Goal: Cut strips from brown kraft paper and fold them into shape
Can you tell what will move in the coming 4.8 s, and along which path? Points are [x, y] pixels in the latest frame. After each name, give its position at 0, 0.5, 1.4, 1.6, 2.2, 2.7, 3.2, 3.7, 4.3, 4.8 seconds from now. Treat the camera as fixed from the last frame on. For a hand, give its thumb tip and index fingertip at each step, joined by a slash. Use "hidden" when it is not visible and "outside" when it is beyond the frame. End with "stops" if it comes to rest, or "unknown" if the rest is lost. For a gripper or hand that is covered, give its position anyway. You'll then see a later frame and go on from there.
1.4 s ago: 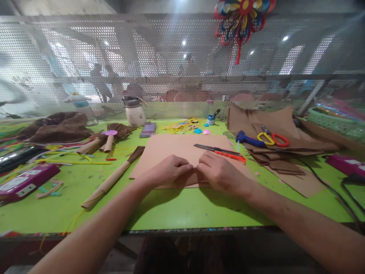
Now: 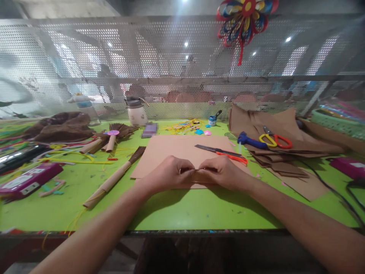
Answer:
small folded brown kraft paper strip: [196, 176] [196, 176] [196, 172] [202, 181] [202, 163] [196, 177] [194, 176] stops
left hand: [193, 172]/[193, 178] [191, 173]/[193, 176] [187, 169]/[185, 174] [191, 172]/[188, 177] [189, 160]/[193, 161] [194, 170]/[195, 173] [189, 171]/[192, 173] [185, 171]/[187, 175] [182, 174]/[185, 178] [183, 175]/[183, 178]
right hand: [201, 173]/[199, 175] [204, 173]/[202, 177] [207, 164]/[208, 172] [209, 167]/[199, 160] [207, 164]/[199, 165] [199, 172]/[197, 176] [198, 171]/[196, 175] [200, 172]/[200, 176] [204, 175]/[206, 177] [203, 174]/[205, 176]

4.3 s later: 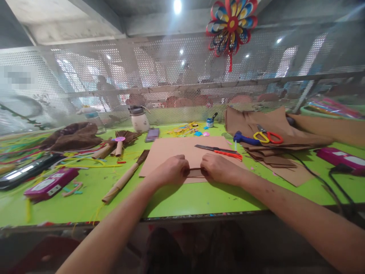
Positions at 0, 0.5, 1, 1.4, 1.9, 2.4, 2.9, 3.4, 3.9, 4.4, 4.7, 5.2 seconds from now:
small folded brown kraft paper strip: [195, 172] [195, 173] [193, 172] [191, 168] [194, 168] [197, 168] [197, 167] [197, 167] [209, 183] [199, 168] [199, 173] [197, 175]
left hand: [184, 171]/[188, 174] [185, 172]/[186, 175] [187, 168]/[186, 172] [189, 162]/[185, 171] [192, 165]/[193, 169] [191, 166]/[193, 169] [190, 165]/[192, 169] [191, 164]/[187, 171] [199, 179]/[198, 183] [190, 155]/[193, 161] [195, 165]/[196, 169] [193, 171]/[195, 173]
right hand: [204, 171]/[206, 173] [203, 170]/[205, 172] [202, 170]/[203, 171] [199, 164]/[200, 167] [198, 162]/[200, 167] [200, 163]/[201, 166] [202, 161]/[204, 163] [205, 158]/[209, 162] [209, 178]/[200, 177] [203, 166]/[203, 169] [203, 168]/[201, 172] [200, 170]/[199, 172]

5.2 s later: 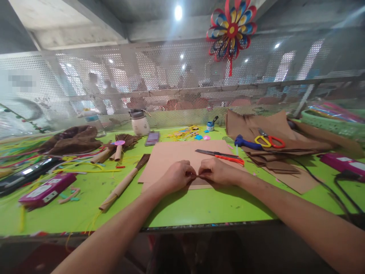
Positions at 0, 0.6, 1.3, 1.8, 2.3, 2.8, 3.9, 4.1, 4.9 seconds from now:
small folded brown kraft paper strip: [198, 180] [200, 180] [198, 180] [196, 177] [199, 176] [200, 178] [201, 170] [209, 188] [204, 160]
left hand: [194, 176]/[196, 178] [192, 178]/[193, 182] [189, 175]/[194, 178] [194, 172]/[186, 181] [196, 173]/[197, 178] [196, 177]/[195, 181] [194, 172]/[188, 183] [201, 185]/[198, 194] [191, 160]/[194, 162]
right hand: [201, 176]/[200, 178] [209, 178]/[208, 179] [208, 179]/[210, 180] [204, 174]/[205, 178] [199, 173]/[202, 177] [203, 174]/[207, 178] [212, 160]/[206, 161] [214, 180]/[202, 177] [206, 162]/[206, 166]

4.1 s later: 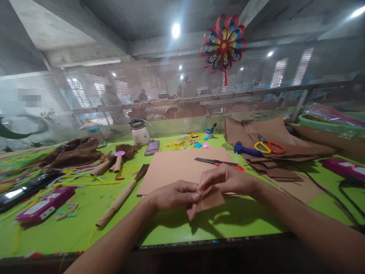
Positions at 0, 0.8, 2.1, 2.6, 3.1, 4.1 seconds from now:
small folded brown kraft paper strip: [209, 200] [203, 171] [198, 189] [200, 189] [201, 189] [198, 180]
left hand: [201, 197]/[198, 207] [190, 171]/[193, 172] [196, 186]/[197, 190] [197, 185]/[198, 189] [195, 188]/[195, 192] [194, 175]/[192, 188]
right hand: [213, 193]/[202, 189] [205, 173]/[206, 176] [201, 185]/[202, 192] [205, 186]/[206, 190] [208, 189]/[211, 190] [209, 181]/[206, 185]

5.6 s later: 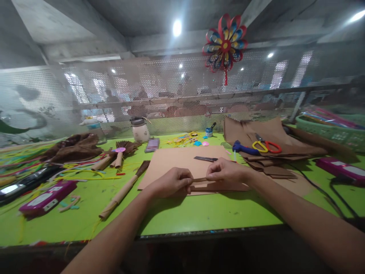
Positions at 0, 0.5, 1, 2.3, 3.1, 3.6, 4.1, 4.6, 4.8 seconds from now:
left hand: [194, 182]/[192, 189] [198, 187]/[198, 191] [191, 165]/[193, 168] [197, 182]/[198, 186] [188, 185]/[195, 187] [186, 186]/[190, 191] [192, 173]/[191, 183] [198, 176]/[192, 186] [199, 175]/[195, 183]
right hand: [208, 180]/[210, 183] [208, 189]/[199, 183] [203, 176]/[207, 184] [202, 182]/[201, 185] [210, 184]/[209, 188] [206, 188]/[209, 190] [205, 181]/[205, 185] [203, 175]/[199, 172] [200, 174]/[197, 171]

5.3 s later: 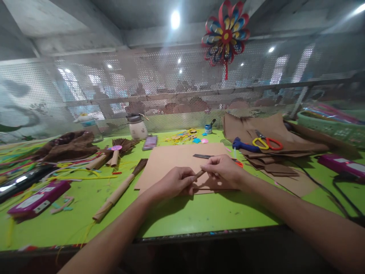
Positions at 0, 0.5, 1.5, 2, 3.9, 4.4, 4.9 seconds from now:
small folded brown kraft paper strip: [199, 174] [201, 176] [198, 167] [184, 157] [184, 152] stops
scissors with yellow and red handles: [265, 142] [265, 142] [265, 142] [265, 142] [256, 128] [243, 144] [267, 134]
blue hot glue gun: [245, 146] [245, 146] [245, 146] [245, 146] [245, 146] [245, 146] [260, 126]
left hand: [199, 178]/[195, 186] [200, 179]/[197, 190] [189, 173]/[193, 175] [187, 158]/[187, 160] [186, 153]/[186, 152] stops
right hand: [200, 167]/[207, 173] [203, 166]/[211, 172] [204, 154]/[204, 165] [204, 159]/[208, 167] [252, 130]/[253, 127] [243, 147]/[241, 140] [260, 135]/[264, 131]

